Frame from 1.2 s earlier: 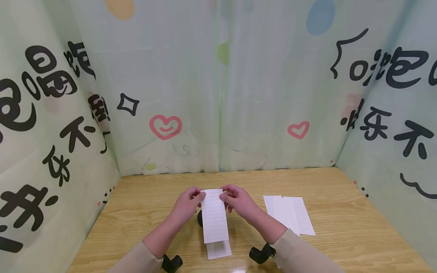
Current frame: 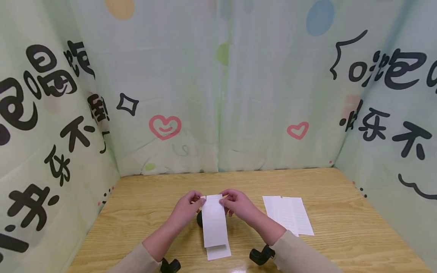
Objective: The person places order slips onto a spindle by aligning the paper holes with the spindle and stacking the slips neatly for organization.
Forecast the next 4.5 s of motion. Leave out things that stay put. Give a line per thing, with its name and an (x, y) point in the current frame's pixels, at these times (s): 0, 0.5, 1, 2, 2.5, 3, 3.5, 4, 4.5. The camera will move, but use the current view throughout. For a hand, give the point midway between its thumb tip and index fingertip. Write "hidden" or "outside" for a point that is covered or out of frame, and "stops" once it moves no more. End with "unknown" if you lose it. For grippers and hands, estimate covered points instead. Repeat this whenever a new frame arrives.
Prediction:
white lined order slip: (214, 220) (215, 221) (216, 225) (217, 233) stops
left hand: (211, 197) (210, 197) (210, 202) (211, 210) stops
right hand: (225, 197) (226, 198) (226, 201) (227, 210) stops

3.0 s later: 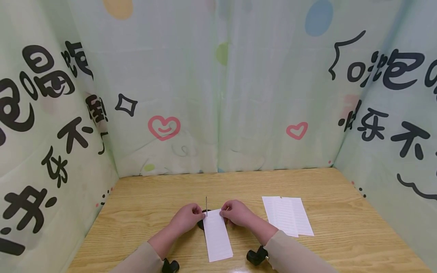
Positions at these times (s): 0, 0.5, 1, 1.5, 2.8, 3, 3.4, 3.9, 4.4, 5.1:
right hand: (226, 212) (227, 214) (227, 215) (227, 214) (263, 205) (272, 203) (287, 201) (292, 201) stops

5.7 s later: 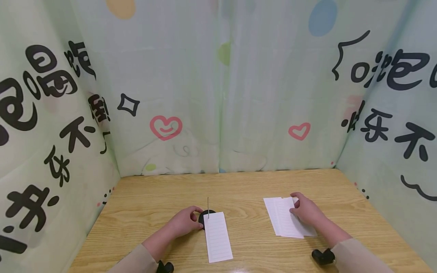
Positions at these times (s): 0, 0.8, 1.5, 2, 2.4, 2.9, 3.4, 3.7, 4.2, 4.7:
white lined order slip: (290, 218) (289, 213) (285, 211) (280, 210) (275, 210) (265, 212) (257, 214) (253, 215) (247, 215) (239, 214)
right hand: (295, 201) (299, 193) (294, 190) (288, 190) (284, 191) (274, 192) (265, 195) (261, 196) (255, 193) (248, 191)

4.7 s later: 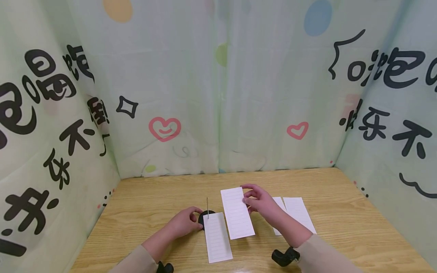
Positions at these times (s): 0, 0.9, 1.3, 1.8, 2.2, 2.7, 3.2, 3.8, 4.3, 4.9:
white lined order slip: (237, 213) (227, 213) (222, 215) (221, 216) (219, 216) (218, 216) (217, 216) stops
left hand: (210, 218) (210, 218) (210, 218) (209, 216) (205, 208) (203, 196) (212, 193) stops
right hand: (247, 191) (237, 191) (233, 192) (231, 193) (230, 193) (229, 193) (228, 193) (227, 194) stops

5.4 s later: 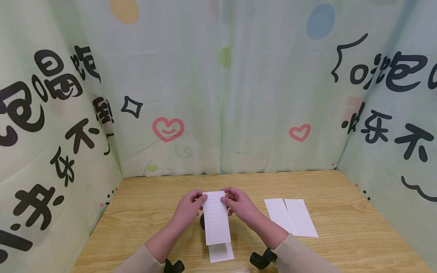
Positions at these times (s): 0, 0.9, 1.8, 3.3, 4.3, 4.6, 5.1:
white lined order slip: (216, 218) (218, 218) (218, 219) (219, 226) (220, 232) (220, 235) (221, 236)
left hand: (213, 194) (214, 196) (213, 198) (213, 204) (213, 210) (213, 212) (213, 215)
right hand: (226, 193) (228, 197) (227, 197) (227, 203) (229, 210) (229, 212) (229, 214)

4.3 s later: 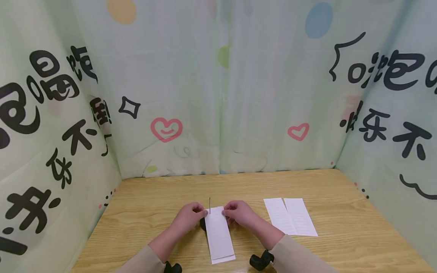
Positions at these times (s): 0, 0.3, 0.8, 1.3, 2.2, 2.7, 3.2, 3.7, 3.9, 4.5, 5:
right hand: (228, 211) (228, 213) (229, 215) (229, 214) (230, 215) (231, 215) (232, 214) (244, 212) (250, 209) (271, 204) (292, 202)

